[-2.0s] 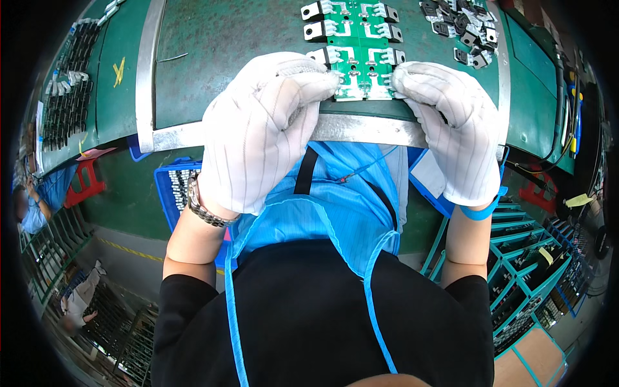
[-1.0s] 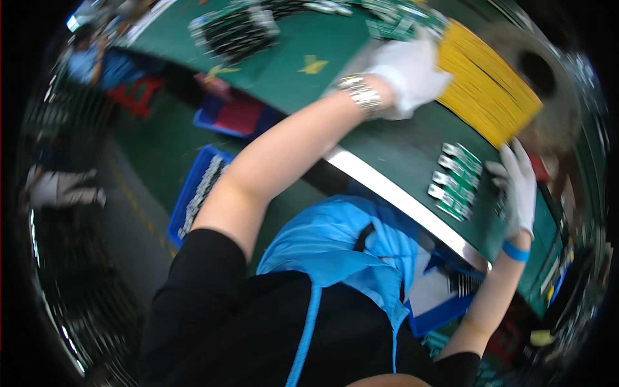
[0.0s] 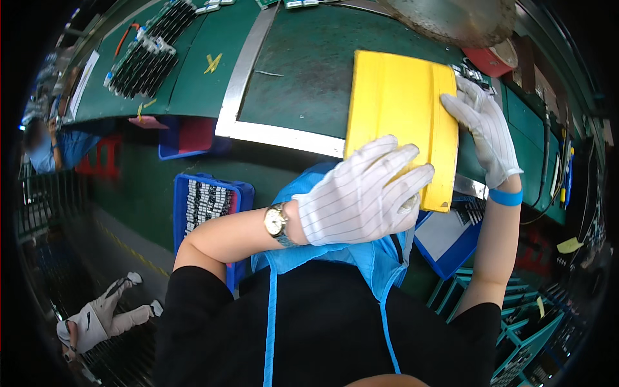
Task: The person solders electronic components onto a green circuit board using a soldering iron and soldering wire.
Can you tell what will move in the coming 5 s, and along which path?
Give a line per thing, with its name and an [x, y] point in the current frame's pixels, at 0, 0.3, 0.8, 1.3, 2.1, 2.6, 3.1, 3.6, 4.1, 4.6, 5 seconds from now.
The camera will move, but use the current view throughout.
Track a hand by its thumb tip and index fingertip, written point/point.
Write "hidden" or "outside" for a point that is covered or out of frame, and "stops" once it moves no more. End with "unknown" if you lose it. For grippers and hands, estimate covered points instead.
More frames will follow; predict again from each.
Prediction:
yellow foam pad: [402, 126] [392, 122] [403, 123] [420, 106] [366, 83] [368, 90] stops
left hand: [411, 199]/[418, 180] [403, 206]/[393, 197] [410, 210]/[403, 199] [373, 200]/[392, 186] [321, 128]/[345, 114] [368, 114]/[392, 44] [359, 115]/[389, 35] [361, 107]/[393, 46] [341, 101]/[372, 41] [360, 107]/[385, 41] [351, 103]/[378, 38]
right hand: [445, 93]/[442, 77] [423, 70]/[431, 40] [398, 74]/[395, 57] [428, 100]/[447, 61] [431, 106]/[421, 98] [401, 104]/[418, 53] [407, 116]/[433, 52] [421, 114]/[423, 57] [405, 115]/[431, 51] [383, 105]/[395, 41] [391, 110]/[398, 40]

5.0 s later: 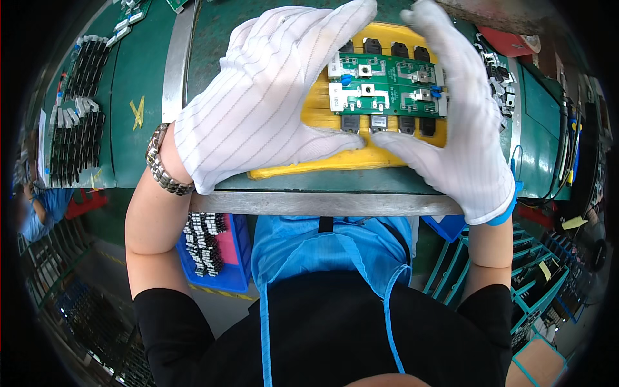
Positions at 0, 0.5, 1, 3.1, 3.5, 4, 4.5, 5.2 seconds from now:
thin silver solder wire: hidden hidden hidden [341, 71] [332, 29] [335, 42] [355, 57] [377, 76]
soldering iron with black handle: [564, 111] [564, 111] [564, 111] [574, 144] [584, 149] [546, 101] [530, 196] [501, 204]
left hand: [331, 116]/[362, 21] [333, 125]/[376, 21] [343, 126]/[377, 18] [266, 77]/[281, 65] [293, 21]/[299, 15] [287, 36]/[294, 33] [305, 48]/[311, 45] [339, 76]/[322, 63]
right hand: [389, 124]/[399, 25] [434, 110]/[442, 40] [428, 128]/[439, 31] [571, 139]/[570, 138] [580, 145]/[584, 144] [533, 95]/[545, 76] [544, 231]/[541, 172] [523, 221]/[528, 192]

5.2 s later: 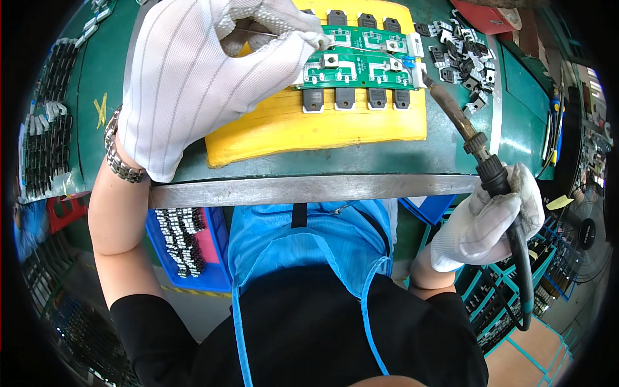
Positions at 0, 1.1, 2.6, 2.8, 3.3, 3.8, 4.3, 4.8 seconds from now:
thin silver solder wire: [340, 46] [350, 65] [350, 57] [351, 56] [352, 59] [354, 65] [333, 51] [345, 62]
soldering iron with black handle: [493, 176] [469, 170] [488, 182] [478, 173] [489, 178] [482, 168] [487, 172] [479, 164]
left hand: [299, 50]/[280, 36] [319, 55]/[306, 35] [323, 57]/[316, 36] [325, 57]/[323, 37] [325, 63]/[324, 38] [325, 68]/[327, 41] [279, 62]/[285, 47] [306, 55]/[310, 33]
right hand: [513, 199]/[515, 168] [464, 187]/[489, 168] [496, 200]/[504, 175] [489, 193]/[497, 168] [502, 186]/[514, 168] [501, 184]/[494, 164] [512, 182]/[506, 162] [491, 175]/[491, 158]

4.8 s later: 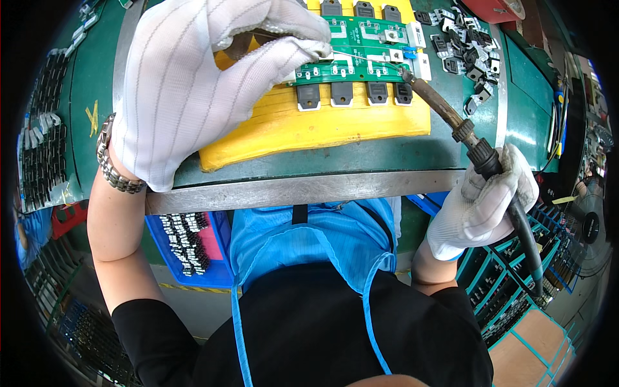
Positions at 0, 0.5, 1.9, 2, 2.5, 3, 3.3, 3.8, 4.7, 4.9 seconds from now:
thin silver solder wire: [341, 53] [343, 21] [328, 58] [329, 58] [344, 68] [336, 62] [345, 65] [330, 35] [323, 41] [324, 42]
soldering iron with black handle: [485, 159] [485, 158] [477, 158] [473, 155] [466, 165] [465, 160] [464, 160] [467, 158] [480, 160] [476, 163]
left hand: [300, 48]/[303, 24] [303, 43]/[313, 27] [294, 49]/[293, 33] [298, 56]/[301, 37] [316, 64]/[326, 43] [297, 57]/[303, 35] [296, 68]/[305, 47] [277, 11]/outside [280, 34]/[276, 11] [273, 36]/[265, 17]
right hand: [498, 171]/[497, 153] [491, 168]/[496, 154] [495, 167]/[493, 147] [496, 167]/[494, 141] [480, 188]/[479, 162] [476, 184]/[486, 158] [474, 183]/[483, 158] [482, 181]/[490, 155] [494, 171]/[496, 149] [499, 170]/[492, 149]

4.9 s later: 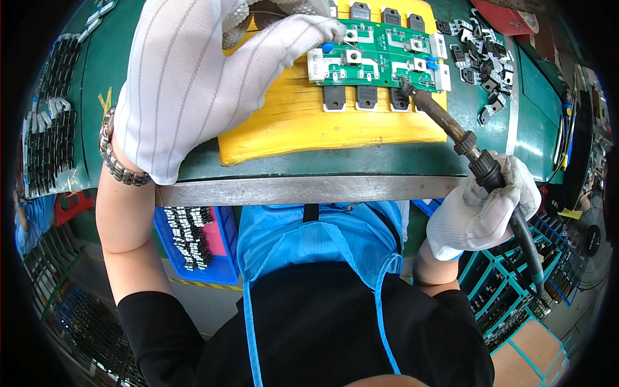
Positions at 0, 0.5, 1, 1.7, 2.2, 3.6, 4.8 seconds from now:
thin silver solder wire: [353, 45] [351, 50] [351, 51] [353, 61] [364, 149] [356, 148] [362, 71]
soldering iron with black handle: [486, 171] [485, 172] [486, 167] [476, 159] stops
left hand: [304, 34]/[296, 15] [311, 39]/[304, 17] [313, 39]/[302, 19] [327, 50]/[317, 27] [276, 120]/[310, 110] [280, 120]/[309, 116] [323, 70]/[349, 52]
right hand: [509, 180]/[503, 159] [498, 168]/[505, 167] [495, 160]/[499, 155] [490, 174]/[490, 148] [491, 175]/[489, 149] [491, 177]/[488, 151] [487, 182]/[488, 155]

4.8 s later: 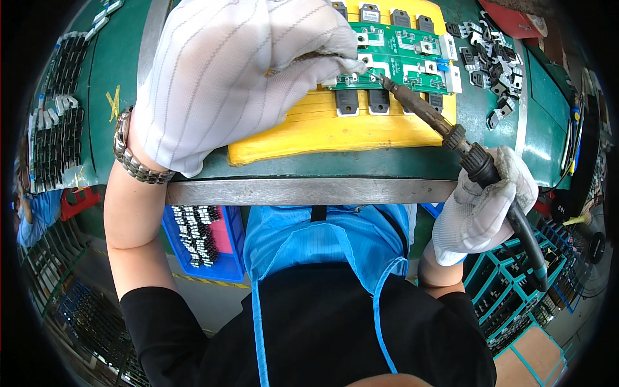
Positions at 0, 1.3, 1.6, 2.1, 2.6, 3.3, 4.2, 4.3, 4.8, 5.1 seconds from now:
thin silver solder wire: [370, 73] hidden [341, 23] [350, 52] [335, 59] [334, 65] [336, 68] [336, 67] [326, 64] [333, 63]
soldering iron with black handle: [480, 165] [501, 175] [489, 170] [483, 176] [484, 177] [465, 162] [461, 162] [460, 162] [469, 164] [454, 162]
left hand: [331, 71]/[358, 53] outside outside [319, 29]/[330, 6] [328, 52]/[329, 13] [327, 54]/[324, 18] [318, 57]/[346, 23] [314, 54]/[339, 22] [314, 23]/outside [323, 27]/[334, 12]
right hand: [494, 186]/[496, 159] [518, 195]/[517, 161] [524, 197]/[516, 157] [502, 186]/[496, 167] [513, 193]/[508, 163] [472, 191]/[482, 157] [460, 195]/[478, 154] [459, 193]/[477, 154] [473, 205]/[483, 155] [439, 188]/[451, 154]

